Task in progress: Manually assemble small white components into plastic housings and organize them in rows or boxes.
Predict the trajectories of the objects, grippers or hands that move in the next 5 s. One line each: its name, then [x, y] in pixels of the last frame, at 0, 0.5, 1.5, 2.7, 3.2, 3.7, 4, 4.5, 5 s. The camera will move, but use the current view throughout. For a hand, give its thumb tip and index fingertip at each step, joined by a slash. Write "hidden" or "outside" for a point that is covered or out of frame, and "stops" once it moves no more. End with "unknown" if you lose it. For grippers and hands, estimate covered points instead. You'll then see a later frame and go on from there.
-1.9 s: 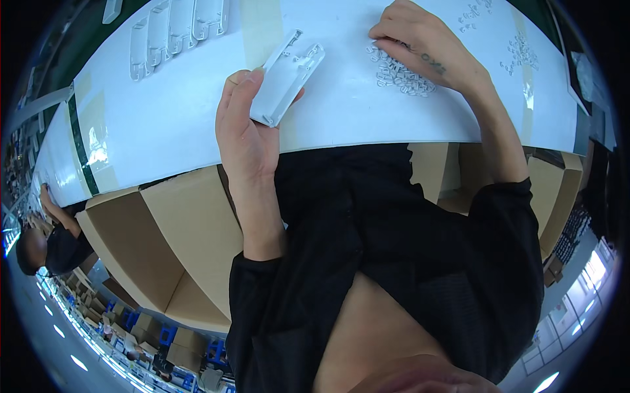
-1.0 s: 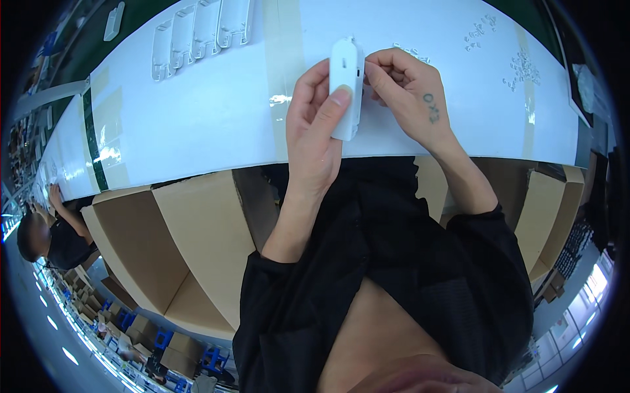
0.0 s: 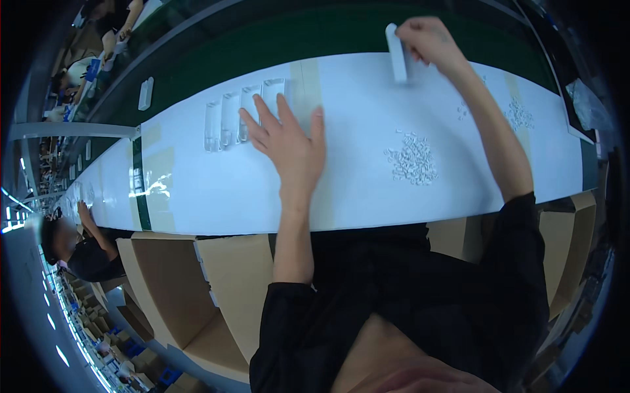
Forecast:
white plastic housing: [274, 95] [284, 117] [350, 180] [344, 151] [343, 153] [347, 177] [328, 168] stops
left hand: [321, 114]/[295, 103] [299, 129]/[291, 114] [352, 186]/[351, 161] [324, 156]/[327, 137] [333, 162]/[322, 141] [309, 170]/[321, 162] [292, 171]/[304, 167] [293, 169]/[300, 179] [303, 169]/[313, 157]
right hand: [398, 36]/[397, 41] [409, 90]/[413, 90] [374, 167]/[371, 162] [351, 187]/[347, 183] [353, 194]/[348, 189] [393, 173]/[386, 169] [399, 149]/[396, 148] [404, 143]/[406, 143] [400, 144]/[403, 144]

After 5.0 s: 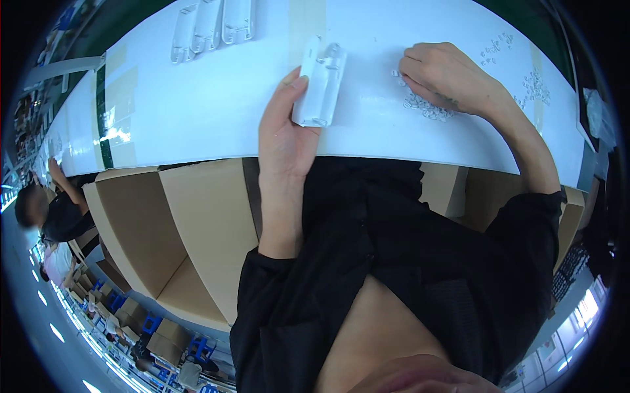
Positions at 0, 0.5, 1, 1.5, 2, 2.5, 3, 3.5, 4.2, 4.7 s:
white plastic housing: [320, 84] [368, 79] [396, 26] hidden hidden hidden hidden hidden hidden hidden
white plastic housing: [183, 34] [183, 34] [183, 34] [170, 43] [192, 78] [385, 61] [397, 73] [339, 67] [357, 68] [340, 73]
left hand: [294, 82]/[306, 70] [361, 86]/[350, 59] [359, 41]/[347, 22] [171, 51]/[163, 55] [173, 82]/[187, 68] [374, 78]/[352, 62] [405, 90]/[398, 56] [325, 71]/[330, 49] [356, 78]/[344, 48] [331, 82]/[309, 57]
right hand: [413, 72]/[417, 73] [379, 61]/[372, 64] [410, 4]/[405, 10] outside/[477, 2] [433, 60]/[432, 56] [418, 68]/[413, 61] [419, 65]/[413, 57] [390, 74]/[383, 79] [360, 110]/[358, 111] [360, 109]/[360, 106]

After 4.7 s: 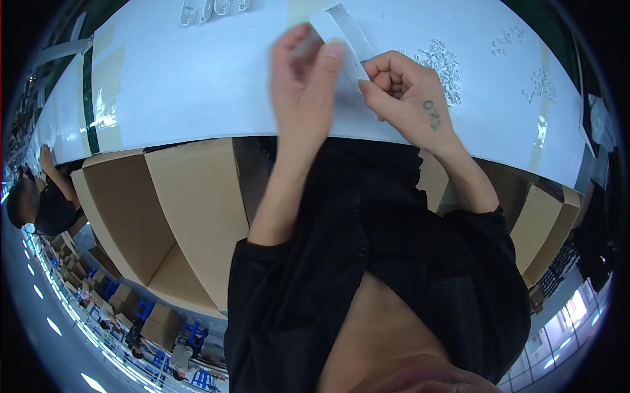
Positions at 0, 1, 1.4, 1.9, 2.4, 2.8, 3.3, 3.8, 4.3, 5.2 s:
white plastic housing: [345, 47] [378, 84] [365, 73] [303, 58] [364, 59] [382, 58] [420, 29] hidden hidden hidden
white plastic housing: [196, 11] [196, 11] [196, 11] [196, 11] [196, 11] [196, 11] [196, 11] outside outside [322, 33]
left hand: [334, 55]/[310, 28] [346, 95]/[352, 94] [334, 73]/[336, 63] [293, 60]/[293, 47] [349, 63]/[353, 52] [357, 66]/[353, 37] [403, 46]/[387, 17] [198, 7]/[182, 13] outside [316, 44]/[322, 18]
right hand: [364, 87]/[365, 84] [380, 104]/[380, 101] [388, 100]/[383, 89] [398, 46]/[400, 46] [382, 62]/[383, 59] [391, 50]/[383, 54] [409, 30]/[401, 32] outside [434, 54]/[432, 50] [409, 46]/[409, 44]

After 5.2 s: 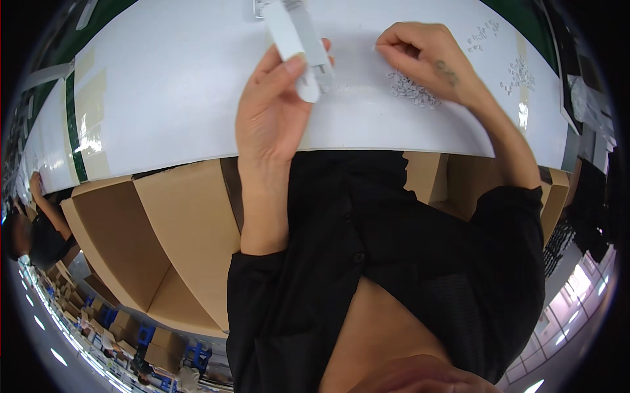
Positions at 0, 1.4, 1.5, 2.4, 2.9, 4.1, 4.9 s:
white plastic housing: [299, 49] [328, 94] [303, 78] [331, 82] [368, 86] hidden hidden
left hand: [295, 61]/[299, 34] [291, 92]/[300, 71] [269, 89]/[279, 69] [316, 77]/[313, 64] [360, 87]/[353, 61] [259, 70]/[252, 62] [390, 44]/[384, 41]
right hand: [385, 54]/[385, 51] [396, 85]/[391, 82] [408, 65]/[406, 65] [377, 64]/[375, 72] [384, 70]/[375, 73] [459, 48]/[459, 38] [458, 116]/[464, 103]

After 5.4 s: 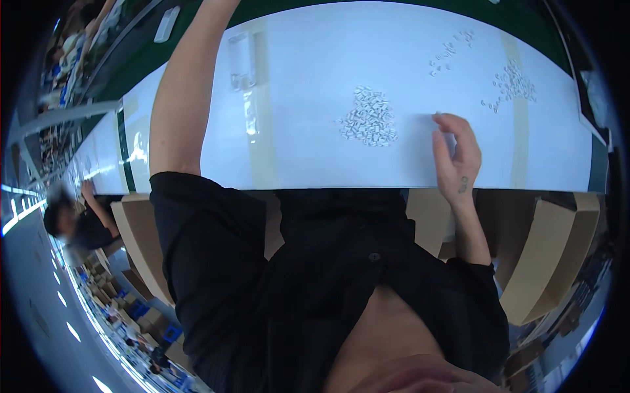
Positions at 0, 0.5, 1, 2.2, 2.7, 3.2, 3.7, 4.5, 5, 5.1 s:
bunch of white plastic housings: hidden hidden hidden [173, 186] [99, 238] [188, 80] hidden hidden [182, 74] [182, 74]
bunch of white plastic housings: hidden hidden hidden [218, 171] [126, 148] [268, 52] [252, 57] stops
bunch of white plastic housings: hidden hidden hidden hidden hidden hidden [178, 221] [181, 215] [150, 162] [169, 140]
bunch of white plastic housings: hidden hidden hidden hidden hidden hidden [178, 241] [200, 219] [200, 148] [213, 141]
left hand: outside [225, 166]/[229, 152] [197, 248]/[196, 246] [183, 184]/[171, 178] [99, 240]/[94, 242] [206, 68]/[187, 63] [165, 207]/[160, 208] [180, 221]/[175, 217] [156, 160]/[141, 153] [176, 138]/[160, 134]
right hand: [431, 139]/[431, 123] [226, 37]/[226, 25] [279, 40]/[270, 28] [219, 171]/[208, 176] [143, 137]/[117, 159] [286, 50]/[236, 60] [155, 206]/[150, 202] [204, 214]/[196, 222] [227, 129]/[198, 145] [239, 120]/[208, 137]

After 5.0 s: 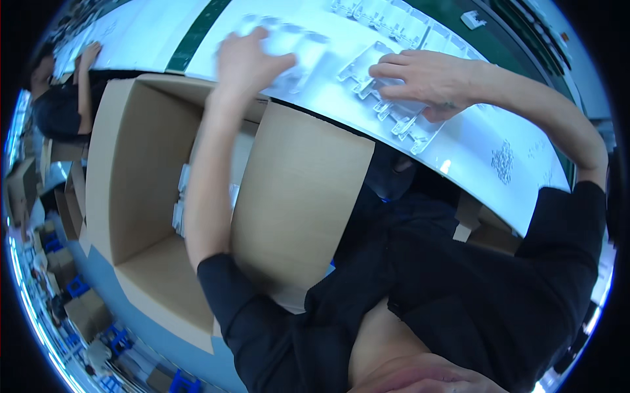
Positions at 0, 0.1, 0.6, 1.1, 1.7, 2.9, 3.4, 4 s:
bunch of white plastic housings: [281, 54] [315, 54] [305, 40] stops
bunch of white plastic housings: [224, 210] [224, 210] [224, 210] [249, 193] [494, 159] [485, 140] stops
bunch of white plastic housings: hidden hidden [200, 186] [214, 176] [163, 167] [530, 135] [541, 131] [541, 131]
left hand: [289, 58]/[262, 35] [321, 60]/[295, 39] [193, 181]/[185, 180] [223, 182]/[213, 165] [168, 174]/[156, 151] [524, 132]/[520, 107] [539, 154]/[540, 131] [526, 155]/[514, 134]
right hand: [427, 104]/[393, 91] [423, 104]/[392, 91] [236, 173]/[216, 168] [257, 189]/[249, 189] [502, 170]/[497, 155] [535, 184]/[535, 180] [533, 169]/[533, 166] [532, 173]/[531, 176]

